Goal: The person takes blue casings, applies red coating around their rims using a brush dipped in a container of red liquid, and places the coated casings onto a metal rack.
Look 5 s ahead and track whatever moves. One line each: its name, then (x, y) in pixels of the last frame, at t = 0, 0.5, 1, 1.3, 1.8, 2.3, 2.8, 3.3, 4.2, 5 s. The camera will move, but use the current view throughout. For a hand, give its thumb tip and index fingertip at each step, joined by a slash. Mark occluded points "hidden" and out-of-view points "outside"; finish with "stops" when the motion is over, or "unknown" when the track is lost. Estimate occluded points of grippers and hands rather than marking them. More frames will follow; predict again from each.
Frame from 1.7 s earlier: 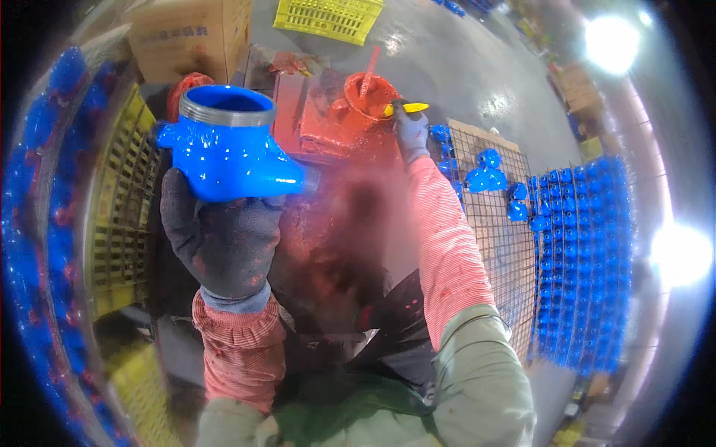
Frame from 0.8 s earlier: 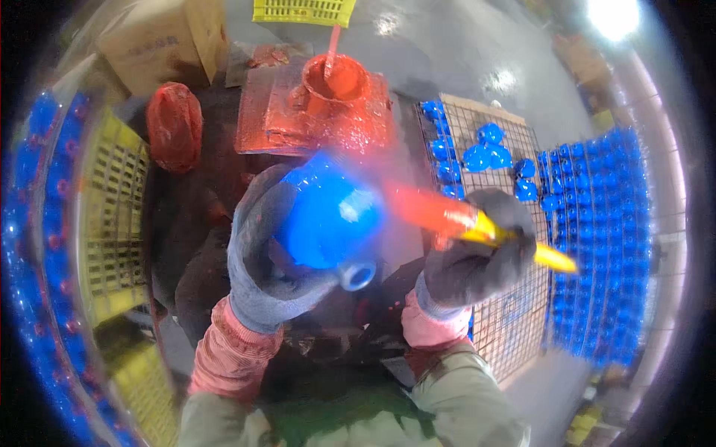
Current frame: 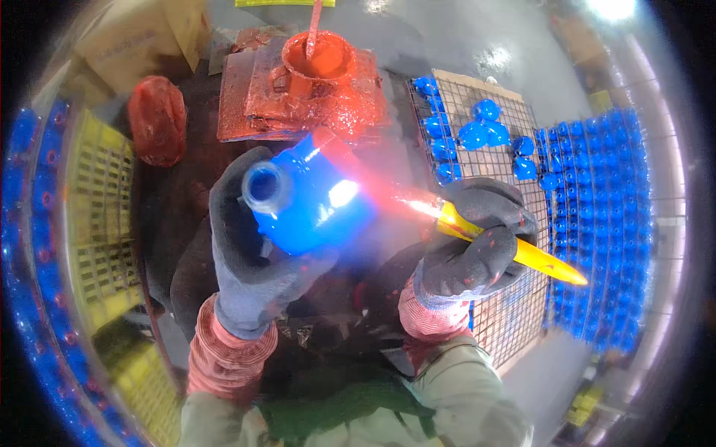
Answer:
yellow-handled paintbrush: (464, 226) (442, 196) (409, 150) (409, 154) (440, 145) (427, 156) (333, 128) (422, 129) (408, 148) (405, 131)
blue metal casing: (310, 199) (284, 208) (303, 240) (326, 293) (314, 181) (317, 188) (299, 208) (334, 211) (330, 236) (328, 220)
left hand: (333, 259)/(258, 157) (216, 211)/(287, 175) (293, 219)/(377, 243) (292, 216)/(363, 236) (331, 202)/(295, 149) (334, 216)/(296, 150) (268, 188)/(349, 188) (341, 192)/(328, 163) (292, 218)/(308, 180) (225, 194)/(313, 164)
right hand: (499, 231)/(461, 195) (476, 200)/(449, 188) (440, 137)/(410, 128) (436, 145)/(416, 137) (479, 145)/(431, 126) (414, 144)/(418, 133) (378, 135)/(351, 127) (461, 124)/(415, 114) (425, 140)/(405, 147) (448, 154)/(403, 160)

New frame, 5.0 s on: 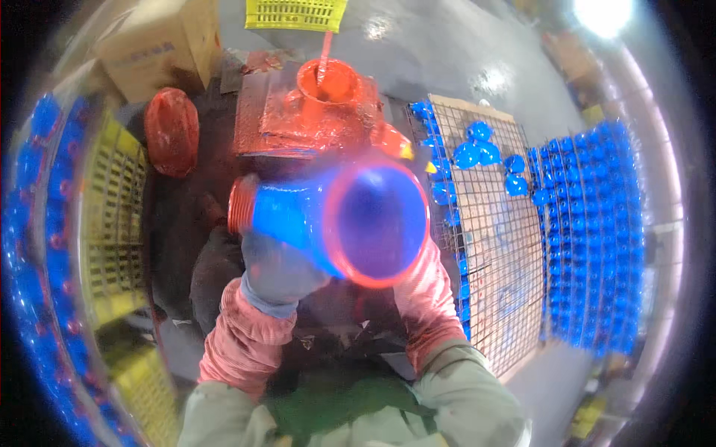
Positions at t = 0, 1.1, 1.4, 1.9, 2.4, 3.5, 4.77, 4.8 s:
yellow-handled paintbrush: (404, 150) (413, 312) (421, 346) (439, 301) (403, 203) (482, 236) (464, 180) (465, 180)
blue metal casing: (341, 220) (322, 346) (323, 338) (271, 387) hidden hidden hidden hidden
left hand: (260, 191)/(326, 176) (339, 359)/(313, 348) (333, 349)/(315, 328) (292, 417)/(231, 350) unknown
right hand: (441, 168)/(402, 175) (426, 313)/(410, 310) (437, 351)/(433, 334) (447, 312)/(444, 289) (419, 215)/(412, 194) (477, 230)/(483, 223) (451, 158)/(464, 169) (452, 159)/(463, 169)

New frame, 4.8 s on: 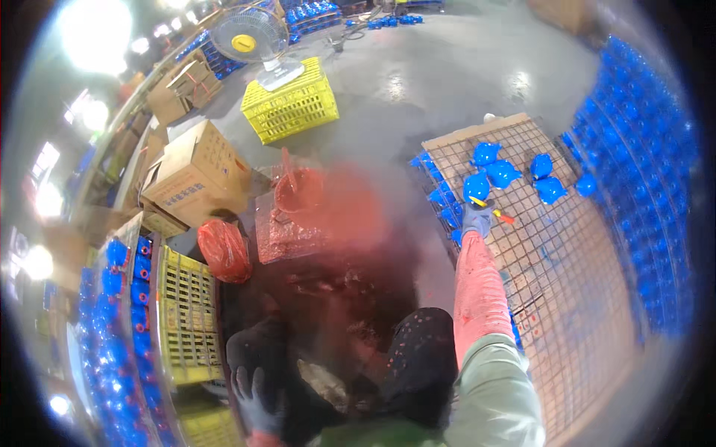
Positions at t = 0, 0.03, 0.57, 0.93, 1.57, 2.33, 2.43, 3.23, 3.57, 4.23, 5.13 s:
yellow-handled paintbrush: (491, 210) (491, 210) (502, 257) (538, 306) (433, 324) (336, 177) (334, 178) (322, 298) (311, 301) (303, 295) (322, 253)
blue metal casing: (477, 188) (475, 187) (484, 238) (508, 360) (258, 345) (181, 289) (178, 290) (184, 304) (216, 299) (252, 302) (272, 333)
left hand: (283, 396)/(259, 374) (283, 396)/(259, 374) (284, 395)/(261, 375) (321, 385)/(314, 360) (224, 283)/(275, 272) (168, 306)/(179, 276) (167, 307)/(176, 276) (290, 333)/(239, 292) (304, 333)/(244, 294) (272, 312)/(271, 290) (272, 316)/(317, 322)
right hand: (467, 195)/(488, 198) (468, 195)/(487, 198) (486, 258)/(499, 248) (523, 317)/(533, 302) (420, 341)/(423, 297) (329, 178)/(333, 174) (332, 174)/(333, 174) (340, 309)/(323, 287) (312, 304)/(311, 290) (306, 294)/(308, 287) (334, 236)/(319, 231)

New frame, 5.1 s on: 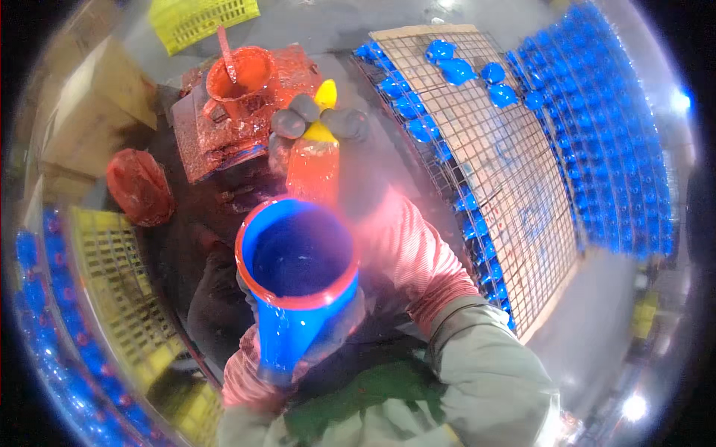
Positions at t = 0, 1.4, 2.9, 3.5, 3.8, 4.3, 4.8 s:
yellow-handled paintbrush: (319, 134) (312, 123) (323, 123) (303, 122) (369, 141) (432, 327) (433, 275)
blue metal casing: (295, 277) (272, 217) (306, 226) (305, 215) (252, 216) (301, 352) (194, 417)
left hand: (243, 249)/(320, 239) (218, 219)/(255, 178) (240, 217)/(266, 186) (270, 224)/(283, 184) (199, 229)/(248, 180) (311, 354)/(316, 372) (223, 439)/(166, 388)
right hand: (339, 108)/(315, 102) (333, 107)/(303, 115) (317, 115)/(324, 128) (341, 99)/(316, 127) (407, 132)/(370, 156) (459, 320)/(445, 303) (454, 284)/(430, 263)

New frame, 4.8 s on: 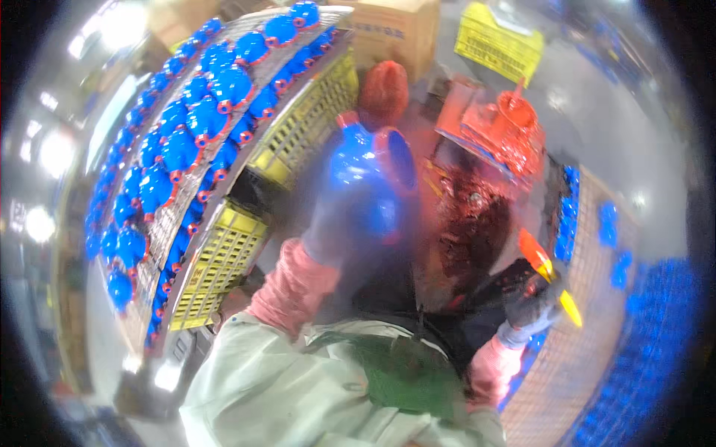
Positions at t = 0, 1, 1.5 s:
yellow-handled paintbrush: (548, 274) (546, 228) (564, 216)
right hand: (558, 282)/(548, 271) (563, 237)/(552, 225) (578, 221)/(569, 208)

